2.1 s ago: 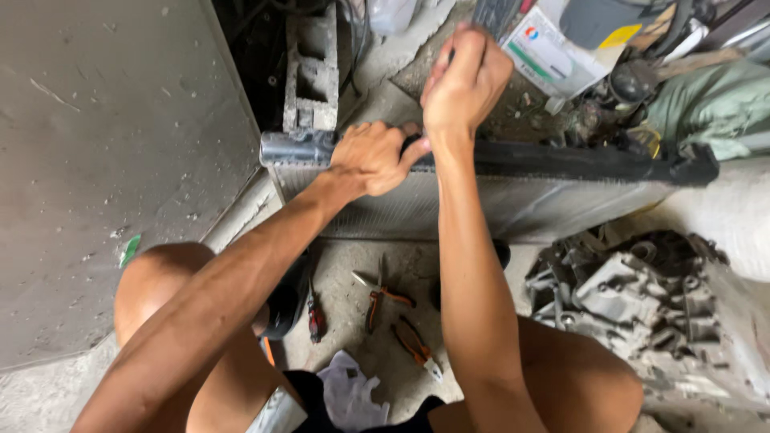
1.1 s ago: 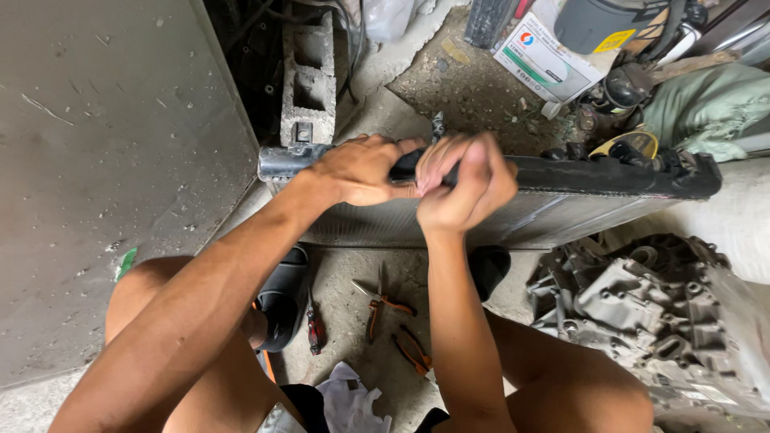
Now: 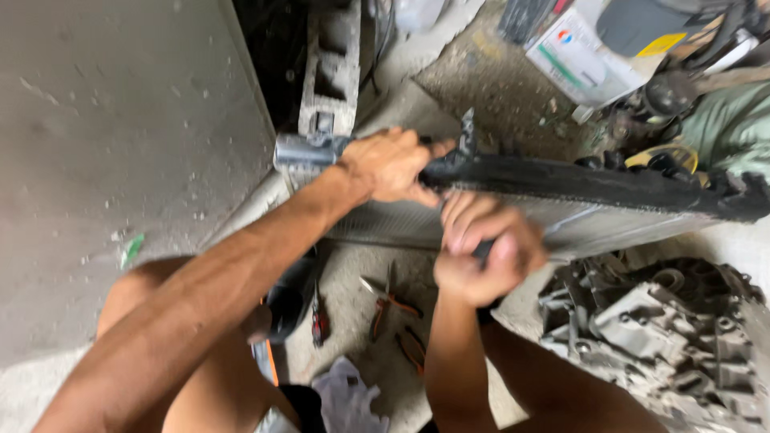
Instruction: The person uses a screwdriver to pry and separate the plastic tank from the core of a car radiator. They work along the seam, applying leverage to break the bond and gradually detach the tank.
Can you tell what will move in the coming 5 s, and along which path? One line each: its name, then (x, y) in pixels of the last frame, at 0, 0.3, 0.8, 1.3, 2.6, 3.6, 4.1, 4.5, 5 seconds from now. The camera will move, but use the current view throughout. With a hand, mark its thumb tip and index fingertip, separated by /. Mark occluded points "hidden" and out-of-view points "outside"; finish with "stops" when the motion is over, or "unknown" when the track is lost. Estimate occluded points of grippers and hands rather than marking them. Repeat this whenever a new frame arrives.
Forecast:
car radiator with black plastic tank: (529, 207) (522, 210) (523, 219) (530, 229) (550, 221) (534, 225) (532, 229) (526, 228) (527, 235)
large screwdriver with black and red handle: (472, 241) (484, 133) (476, 123) (487, 193) (514, 183) (502, 124) (500, 185) (491, 169) (460, 105)
left hand: (441, 212)/(449, 143) (452, 182)/(449, 153) (463, 177)/(451, 153) (453, 205)/(437, 141) (458, 190)/(443, 137) (459, 179)/(437, 158) (456, 201)/(442, 150) (449, 193)/(435, 165) (455, 179)/(431, 172)
right hand: (510, 232)/(472, 240) (552, 71)/(513, 102) (530, 49)/(495, 93) (536, 165)/(490, 182) (502, 152)/(514, 171) (499, 63)/(511, 75) (569, 165)/(498, 180) (574, 124)/(503, 154) (491, 19)/(461, 70)

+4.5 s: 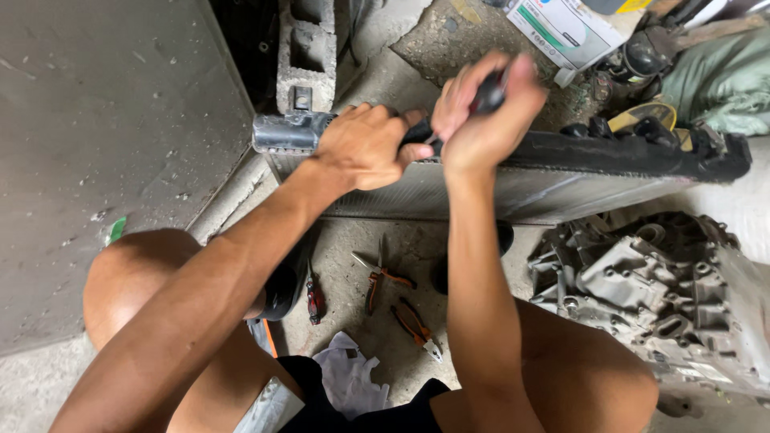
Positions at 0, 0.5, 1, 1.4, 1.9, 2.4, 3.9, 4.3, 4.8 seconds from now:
car radiator with black plastic tank: (505, 180) (506, 187) (506, 185) (511, 176) (514, 167) (510, 177) (495, 174) (490, 176) (488, 174)
large screwdriver with black and red handle: (464, 114) (431, 56) (469, 133) (433, 159) (454, 158) (456, 147) hidden (435, 92) (428, 80)
left hand: (428, 151)/(412, 126) (432, 136)/(409, 134) (427, 161)/(418, 104) (385, 160)/(411, 104) (412, 161)/(419, 100) (419, 163)/(419, 103) (411, 121)/(403, 112) (420, 141)/(406, 111) (419, 127)/(386, 131)
right hand: (541, 58)/(475, 99) outside/(429, 18) (521, 93)/(472, 127) (473, 136)/(433, 159) (503, 144)/(453, 165) (504, 123)/(458, 152) unknown

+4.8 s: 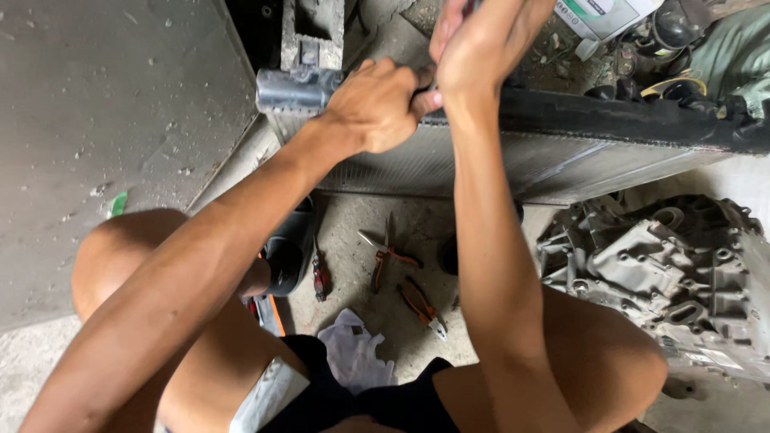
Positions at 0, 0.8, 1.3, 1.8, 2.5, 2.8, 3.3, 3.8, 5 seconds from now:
car radiator with black plastic tank: (517, 150) (524, 161) (530, 158) (531, 158) (527, 141) (526, 151) (530, 160) (527, 156) (539, 160)
large screwdriver with black and red handle: (457, 42) (476, 86) (478, 105) (468, 123) (455, 21) (443, 8) (474, 58) (457, 66) (466, 137)
left hand: (443, 97)/(406, 102) (445, 135)/(431, 95) (439, 142)/(438, 70) (433, 143)/(435, 70) (429, 101)/(397, 100) (428, 95)/(386, 115) (438, 133)/(424, 81) (431, 126)/(396, 111) (420, 144)/(411, 80)
right hand: outside/(464, 16) (541, 8)/(492, 59) (544, 63)/(485, 109) (514, 95)/(470, 121) outside/(460, 5) outside outside/(486, 36) outside/(465, 56) (509, 108)/(465, 132)

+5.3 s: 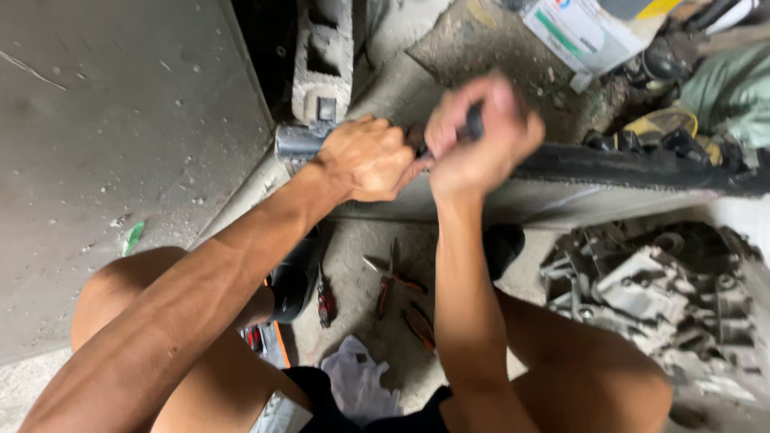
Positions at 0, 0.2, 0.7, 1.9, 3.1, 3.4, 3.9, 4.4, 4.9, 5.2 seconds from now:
car radiator with black plastic tank: (529, 189) (513, 188) (524, 192) (527, 190) (519, 191) (517, 188) (513, 194) (489, 190) (481, 177) (482, 182)
large screwdriver with black and red handle: (457, 132) (449, 94) (479, 93) (462, 144) (440, 93) (432, 82) (539, 69) (634, 209) (629, 221) (620, 209)
left hand: (424, 174)/(386, 170) (434, 153)/(403, 153) (433, 139)/(393, 148) (421, 143)/(379, 139) (422, 120)/(387, 121) (415, 123)/(385, 137) (429, 131)/(397, 141) (407, 183)/(410, 127) (410, 166)/(381, 138) (379, 165)/(382, 129)
right hand: (516, 94)/(469, 128) (504, 19)/(463, 60) outside/(496, 18) (522, 92)/(475, 135) outside/(456, 45) outside/(454, 17) (491, 22)/(501, 81) (613, 200)/(627, 203) (558, 189)/(596, 130) (571, 182)/(576, 128)

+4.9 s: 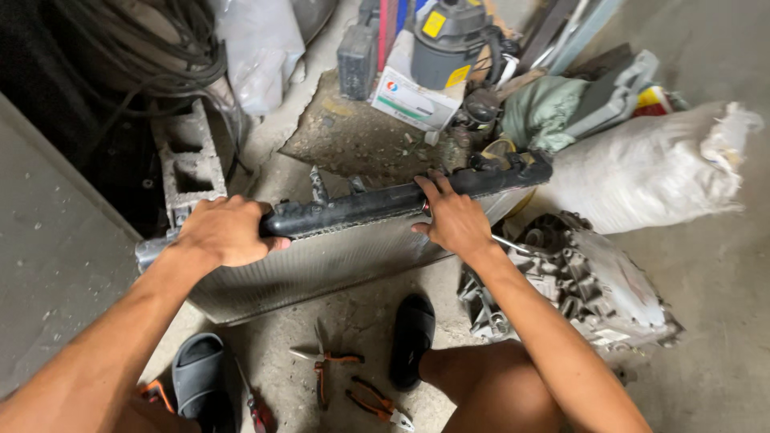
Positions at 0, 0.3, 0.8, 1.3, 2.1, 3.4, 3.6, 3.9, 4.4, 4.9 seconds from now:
car radiator with black plastic tank: (355, 236) (359, 239) (365, 250) (362, 256) (369, 245) (381, 243) (380, 246) (376, 240) (374, 249) (374, 238)
large screwdriver with black and red handle: (475, 231) (469, 224) (473, 218) (471, 232) (326, 196) (253, 197) (253, 197) (255, 184) (256, 193) (261, 174)
left hand: (289, 246)/(259, 232) (262, 255)/(257, 224) (257, 268)/(264, 239) (245, 275)/(250, 247) (252, 271)/(262, 229) (255, 270)/(255, 231) (256, 275)/(255, 234) (250, 266)/(243, 234) (255, 221)/(234, 228) (245, 210)/(226, 227)
right hand: (420, 225)/(423, 174) (429, 216)/(413, 176) (432, 229)/(419, 187) (427, 241)/(414, 198) (352, 129)/(335, 184) (251, 132)/(232, 164) (250, 133)/(238, 171) (255, 109)/(250, 151) (254, 120)/(250, 147) (242, 89)/(247, 127)

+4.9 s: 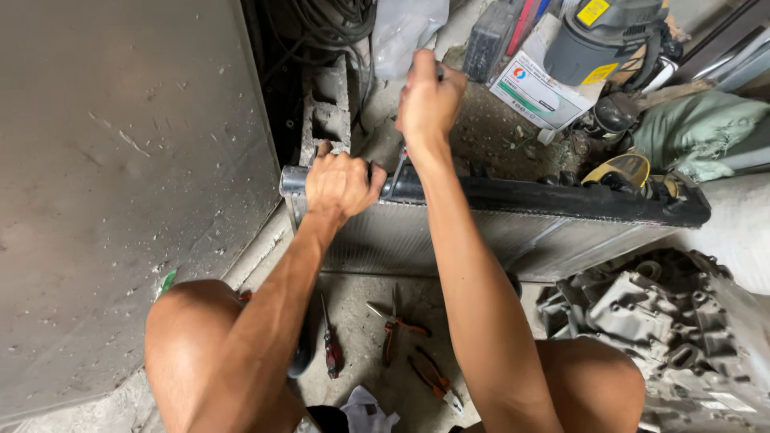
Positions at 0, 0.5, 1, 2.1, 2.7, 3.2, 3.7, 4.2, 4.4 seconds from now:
large screwdriver with black and red handle: (411, 135) (405, 145) (400, 139) (405, 156) (408, 144) (400, 141) (451, 141) (474, 175) (472, 188)
left hand: (380, 166)/(357, 177) (379, 170)/(360, 180) (375, 168)/(364, 175) (375, 168)/(363, 172) (371, 161)/(345, 173) (372, 162)/(349, 176) (388, 208)/(368, 174) stops
right hand: (421, 49)/(414, 88) (407, 66)/(402, 104) (398, 59)/(387, 93) (408, 101)/(401, 142) (428, 69)/(416, 102) (404, 58)/(403, 91) (433, 74)/(437, 106) (445, 167)/(450, 169) (447, 182)/(456, 186)

